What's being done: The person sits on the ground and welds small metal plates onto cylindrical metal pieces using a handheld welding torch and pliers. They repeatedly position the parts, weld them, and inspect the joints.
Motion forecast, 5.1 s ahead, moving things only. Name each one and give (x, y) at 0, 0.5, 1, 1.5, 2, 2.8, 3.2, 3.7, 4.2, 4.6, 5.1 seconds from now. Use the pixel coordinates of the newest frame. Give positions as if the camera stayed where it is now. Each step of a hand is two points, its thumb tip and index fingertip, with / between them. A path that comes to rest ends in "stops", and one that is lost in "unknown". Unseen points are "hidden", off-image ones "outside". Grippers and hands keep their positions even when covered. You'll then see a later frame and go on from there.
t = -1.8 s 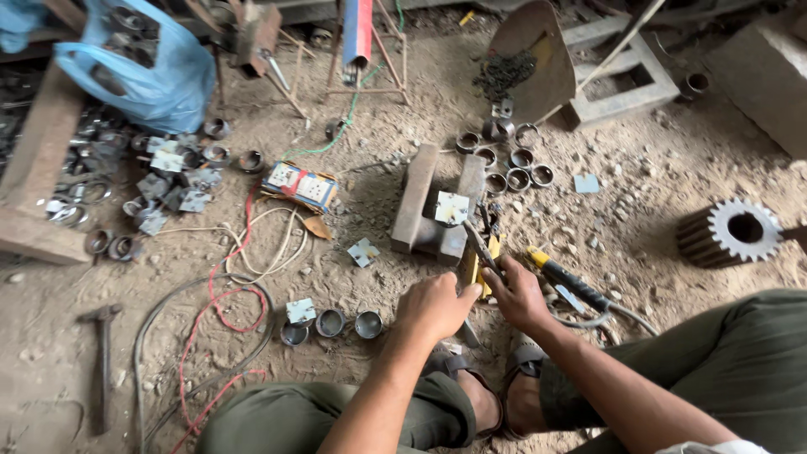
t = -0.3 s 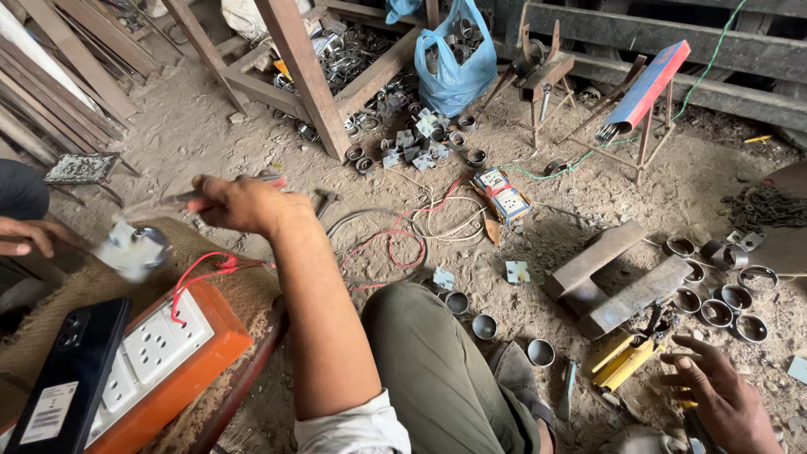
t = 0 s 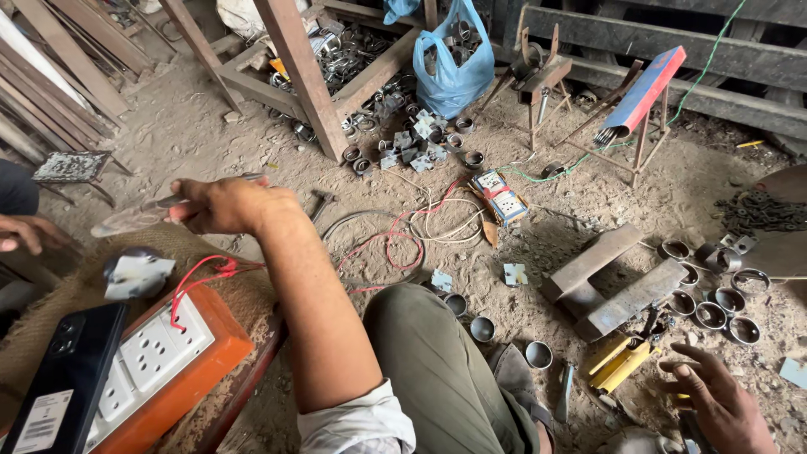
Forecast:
red-handled pliers: (170, 209) (329, 136) (558, 293) (557, 278) (541, 274) (560, 297) (558, 287) (570, 324) hidden hidden hidden
left hand: (176, 185)/(173, 199) (360, 135)/(339, 140) (579, 298)/(586, 307) (585, 283)/(591, 287) (566, 274)/(572, 281) (585, 299)/(578, 309) (581, 294)/(584, 305) (598, 329)/(573, 349) (589, 315)/(574, 283) (580, 327)/(567, 297) (584, 349)/(577, 318)
right hand: (684, 367)/(676, 351) (682, 366)/(670, 348) (652, 401)/(644, 389) (612, 415)/(610, 398) (607, 414)/(605, 401) (609, 423)/(609, 404) (608, 424)/(609, 407) (648, 383)/(611, 367) (594, 439)/(603, 423) outside/(595, 436) (605, 417)/(612, 401)

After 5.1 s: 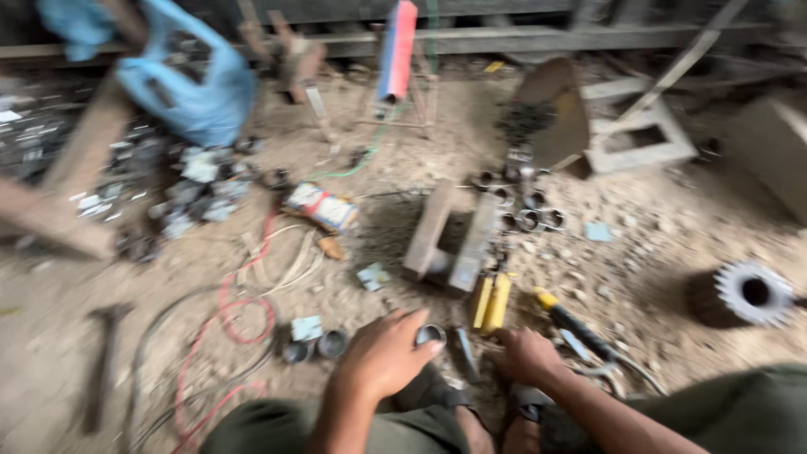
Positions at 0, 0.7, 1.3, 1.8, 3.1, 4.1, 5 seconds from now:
steel ring with side hole: (528, 219) (528, 219) (527, 228) (500, 219) hidden (467, 269) (467, 269)
left hand: (436, 345)/(419, 310) (415, 357)/(404, 325) (426, 378)/(421, 345) (485, 302)/(443, 250) (432, 309)/(410, 277) (401, 308)/(390, 283) (395, 307)/(387, 287)
right hand: (493, 356)/(491, 336) (527, 258)/(534, 243) (531, 245)/(529, 240) (523, 236)/(516, 237) (462, 270)/(471, 231) (506, 316)/(505, 301) (490, 345)/(489, 338)

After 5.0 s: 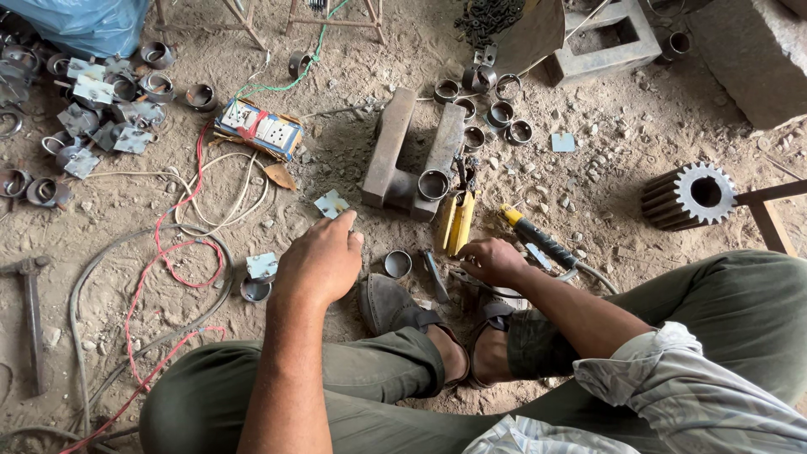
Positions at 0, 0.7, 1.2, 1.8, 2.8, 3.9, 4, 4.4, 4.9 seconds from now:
steel ring with side hole: (432, 185) (432, 181) (396, 183) (408, 176) (448, 177) (410, 200) (409, 205) (416, 208) (424, 228)
left hand: (355, 232)/(345, 212) (365, 235)/(351, 212) (413, 214)/(365, 166) (411, 209)/(383, 160) (434, 237)/(398, 154) (386, 211)/(365, 156) (387, 209)/(366, 157) (382, 206)/(364, 153) (389, 207)/(374, 161)
right hand: (460, 262)/(459, 256) (441, 196)/(440, 190) (422, 197)/(418, 206) (428, 201)/(417, 167) (441, 225)/(432, 149) (436, 224)/(420, 172) (436, 222)/(421, 191) (434, 236)/(428, 199) (444, 258)/(403, 201)

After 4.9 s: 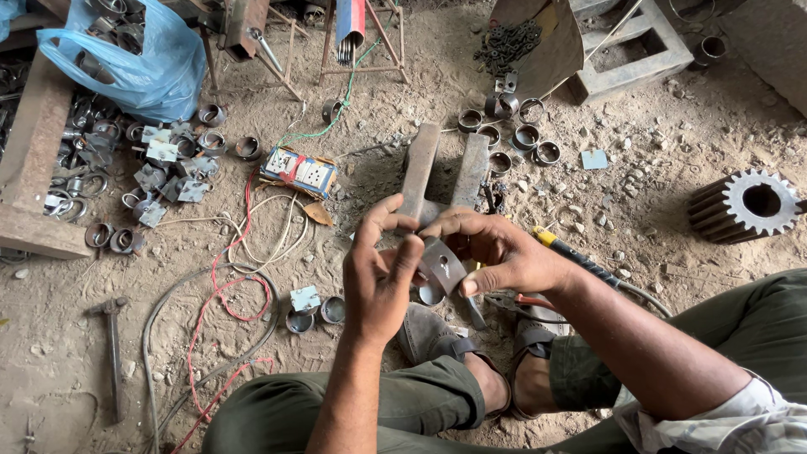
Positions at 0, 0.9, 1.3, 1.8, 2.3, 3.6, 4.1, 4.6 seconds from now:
steel ring with side hole: (443, 266) (461, 220) stops
left hand: (411, 246)/(397, 201) (361, 220)/(358, 208) (364, 220)/(356, 208) (335, 221)/(338, 205) (341, 230)/(339, 214) unknown
right hand: (466, 292)/(426, 238) (464, 236)/(454, 201) (476, 235)/(467, 182) (555, 228)/(565, 213) (559, 225)/(560, 221) (575, 167)/(569, 172) (534, 167)/(542, 156) (533, 151)/(536, 149)

